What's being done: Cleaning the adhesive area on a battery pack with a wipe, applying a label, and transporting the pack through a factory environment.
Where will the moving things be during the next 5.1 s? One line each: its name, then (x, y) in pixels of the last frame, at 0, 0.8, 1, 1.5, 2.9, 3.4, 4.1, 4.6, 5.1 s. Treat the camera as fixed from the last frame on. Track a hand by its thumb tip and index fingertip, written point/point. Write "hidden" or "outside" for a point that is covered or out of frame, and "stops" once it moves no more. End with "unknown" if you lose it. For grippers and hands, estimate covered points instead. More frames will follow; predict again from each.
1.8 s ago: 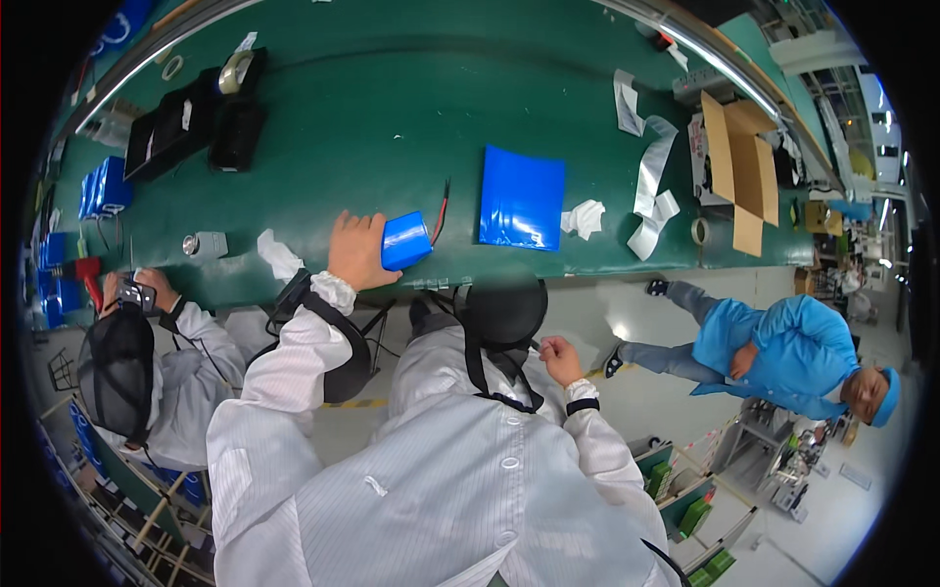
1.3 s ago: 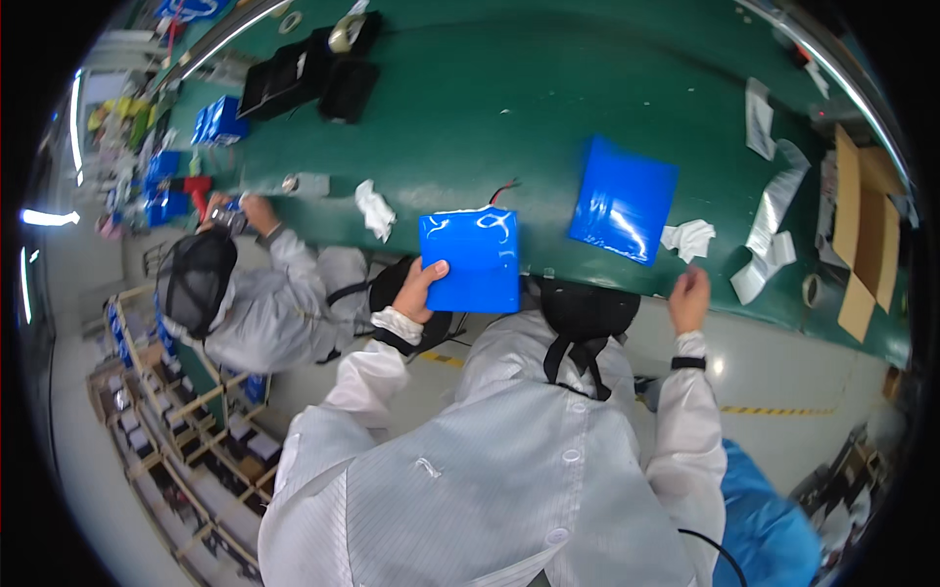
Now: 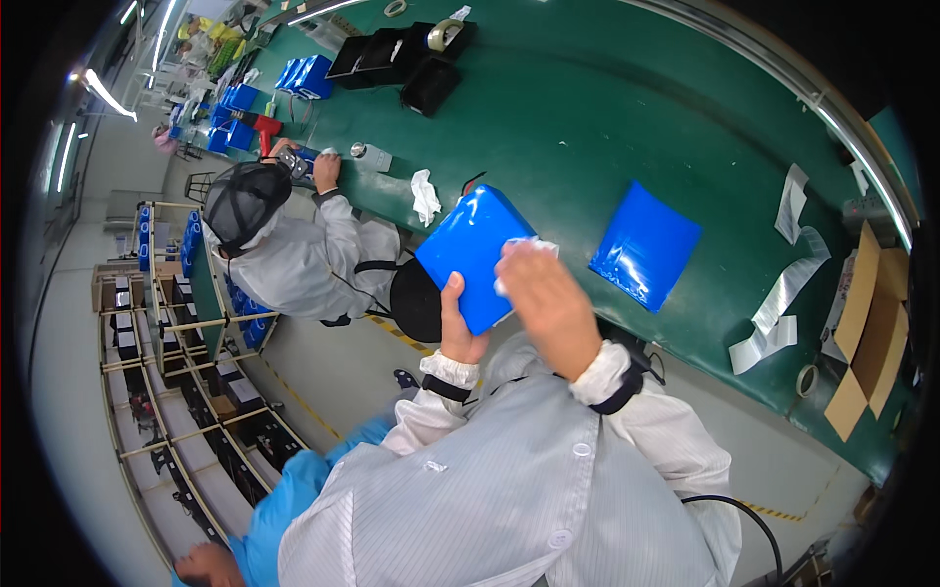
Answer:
blue battery pack with wires: (476, 252) (491, 260) (495, 248) (493, 260) (510, 279) (502, 336) (552, 329) (531, 288) (517, 283)
white cleaning wipe: (526, 257) (592, 219) (472, 290) (520, 314) (616, 326) (573, 244) (603, 260) (602, 326) (564, 347)
left hand: (453, 273)/(478, 259) (437, 275)/(480, 256) (441, 277)/(493, 262) (441, 267)/(493, 253) (449, 284)/(511, 281) (513, 356)/(546, 367) (473, 339)/(551, 342) (458, 305)/(540, 292) (449, 298)/(522, 291)
right hand: (521, 298)/(511, 266) (602, 244)/(586, 197) (507, 329)/(472, 308) (532, 350)/(510, 326) (619, 333)/(611, 307) (584, 243)/(560, 236) (627, 269)/(609, 253) (602, 347)/(606, 324) (555, 343)/(566, 335)

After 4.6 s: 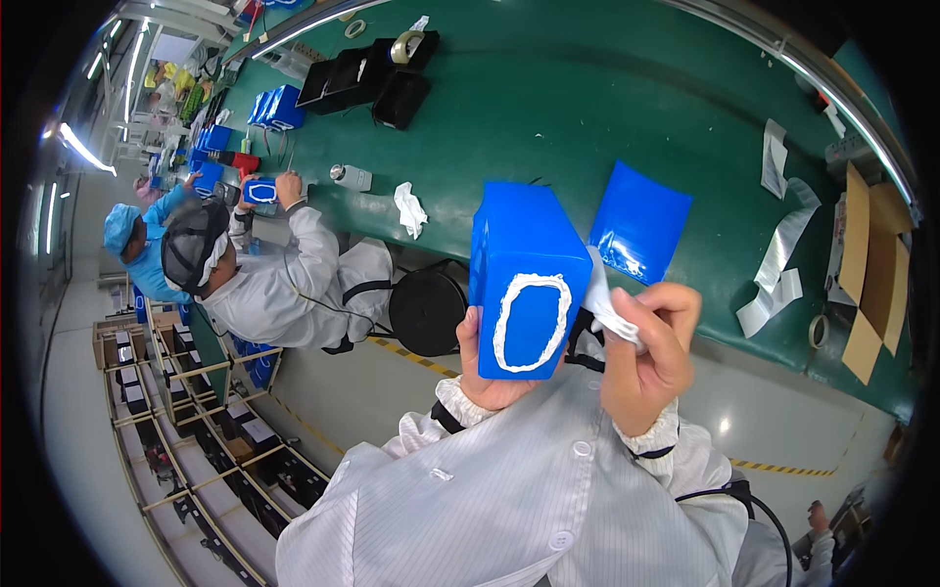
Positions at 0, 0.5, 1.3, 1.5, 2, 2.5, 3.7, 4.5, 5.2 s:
blue battery pack with wires: (529, 279) (513, 276) (513, 283) (515, 279) (511, 304) (529, 378) (549, 400) (567, 390) (564, 378)
white cleaning wipe: (608, 304) (573, 332) (578, 310) (565, 352) (640, 292) (605, 256) (533, 368) (623, 345) (645, 401)
left hand: (457, 307)/(538, 282) (447, 302)/(520, 284) (446, 306)/(526, 287) (453, 303)/(520, 283) (476, 381)/(484, 353) (510, 388)/(511, 359) (536, 439)/(541, 346) (539, 422)/(533, 340) (539, 425)/(529, 330)
right hand: (611, 326)/(612, 300) (562, 330)/(572, 319) (568, 298)/(586, 302) (554, 344)/(573, 346) (672, 332)/(673, 313) (646, 291)/(639, 281) (590, 410)/(579, 396) (672, 366)/(663, 349) (624, 450)/(642, 427)

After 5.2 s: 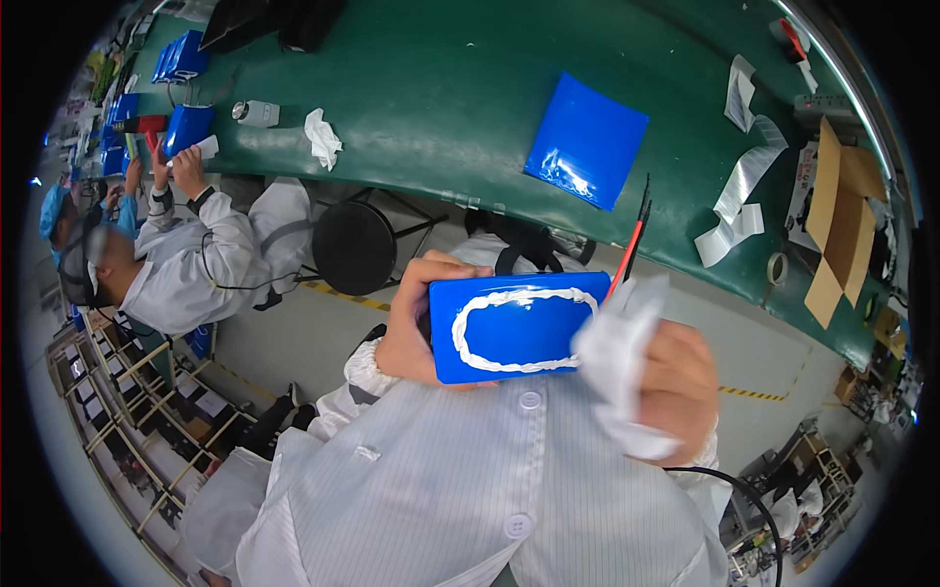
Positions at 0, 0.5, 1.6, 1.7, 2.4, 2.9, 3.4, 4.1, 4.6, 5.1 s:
blue battery pack with wires: (517, 327) (524, 332) (505, 273) (502, 270) (495, 264) (465, 233) (465, 213) (465, 198) (457, 193) (455, 188)
white cleaning wipe: (623, 360) (602, 338) (631, 256) (633, 254) (558, 184) hidden hidden (514, 234) (526, 183) (518, 182)
left hand: (493, 383)/(470, 273) (502, 380)/(488, 281) (503, 342)/(461, 250) (500, 340)/(459, 247) (476, 328)/(443, 235) (435, 249)/(432, 206) (427, 179)/(460, 203) (422, 167)/(445, 192) (413, 164)/(443, 187) (411, 159)/(438, 180)
right hand: (600, 416)/(622, 393) (603, 356)/(605, 336) (657, 283)/(657, 271) (664, 275)/(665, 261) (616, 164)/(583, 159) (531, 207)/(507, 179) (490, 168)/(478, 186) (500, 155)/(486, 181) (537, 188)/(540, 170) (513, 208)/(513, 192)

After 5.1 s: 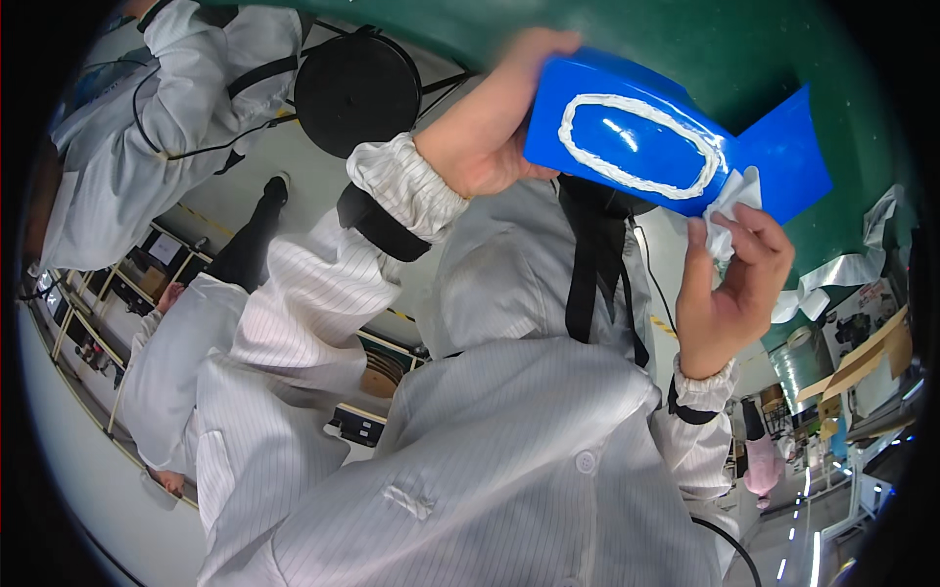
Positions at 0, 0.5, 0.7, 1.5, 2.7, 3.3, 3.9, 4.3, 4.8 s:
white cleaning wipe: (733, 210) (680, 196) (670, 192) (674, 190) (689, 191) (679, 184) (689, 188) (683, 184) (621, 181)
right hand: (698, 229)/(722, 221) (634, 246)/(645, 233) (617, 252)/(622, 230) (630, 251)/(621, 229) (644, 252)/(644, 241) (626, 245)/(628, 231) (644, 252)/(644, 236) (638, 250)/(640, 235) (576, 265)/(580, 253)

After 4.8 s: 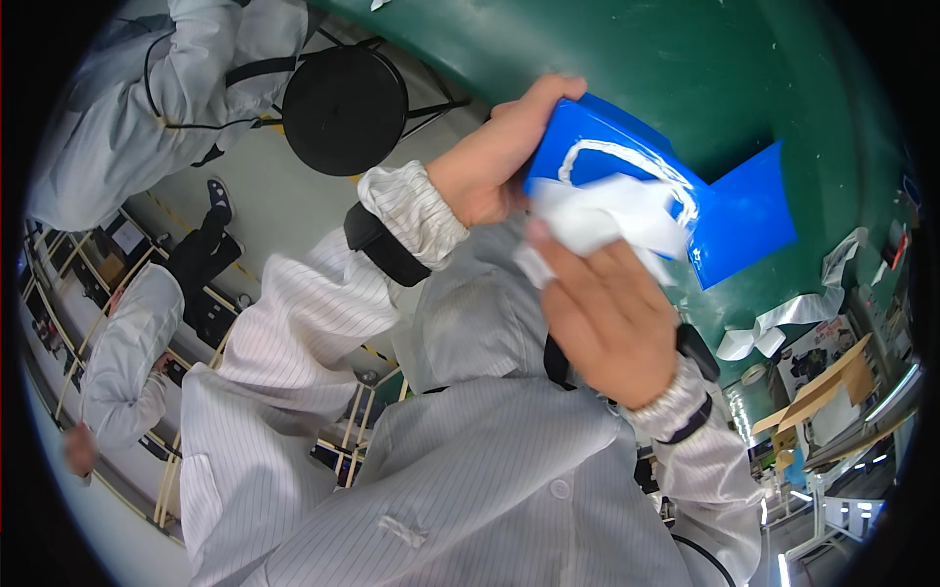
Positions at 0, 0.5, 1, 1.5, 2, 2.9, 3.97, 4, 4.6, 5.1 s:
white cleaning wipe: (605, 220) (654, 228) (578, 167) (660, 225) (600, 181) (680, 319) (598, 255) stops
left hand: (579, 78)/(596, 131) (579, 77)/(595, 131) (570, 74)/(593, 121) (574, 77)/(590, 126) (576, 78)/(600, 120) (574, 78)/(582, 130) (562, 93)/(552, 108) (564, 93)/(550, 106) (571, 92)/(536, 99) (577, 95)/(530, 97)
right hand: (557, 294)/(563, 283) (628, 291)/(627, 293) (538, 269)/(550, 260) (639, 305)/(645, 303) (562, 279)/(575, 275) (671, 324)/(682, 323) (631, 218)/(642, 203) (632, 219)/(641, 204) (641, 208)/(642, 203) (645, 216)/(646, 206)

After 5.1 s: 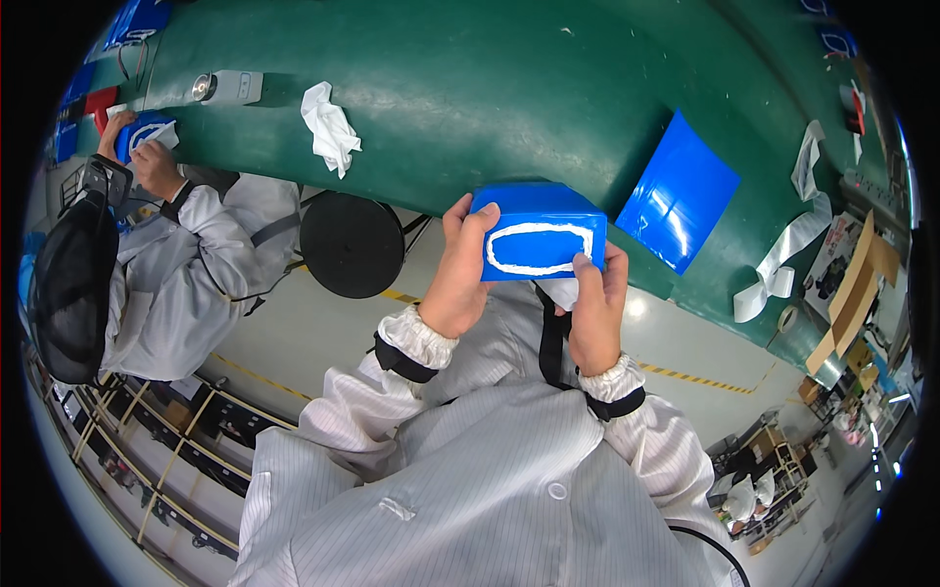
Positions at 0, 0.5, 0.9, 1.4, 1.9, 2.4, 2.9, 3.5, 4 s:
white cleaning wipe: (561, 293) (609, 281) (598, 277) (598, 266) (614, 280) (602, 265) (597, 260) stops
left hand: (487, 201)/(473, 201) (486, 201)/(471, 200) (486, 201)/(473, 199) (490, 201)/(478, 199) (494, 200)/(478, 198) (557, 245)/(549, 199) (559, 246)/(543, 197) (531, 221)/(533, 182) (417, 265)/(403, 249)
right hand: (582, 252)/(586, 242) (635, 260)/(634, 247) (588, 259)/(592, 248) (589, 257)/(596, 248) (606, 267)/(628, 208) (565, 272)/(595, 192) (560, 269)/(593, 192) stops

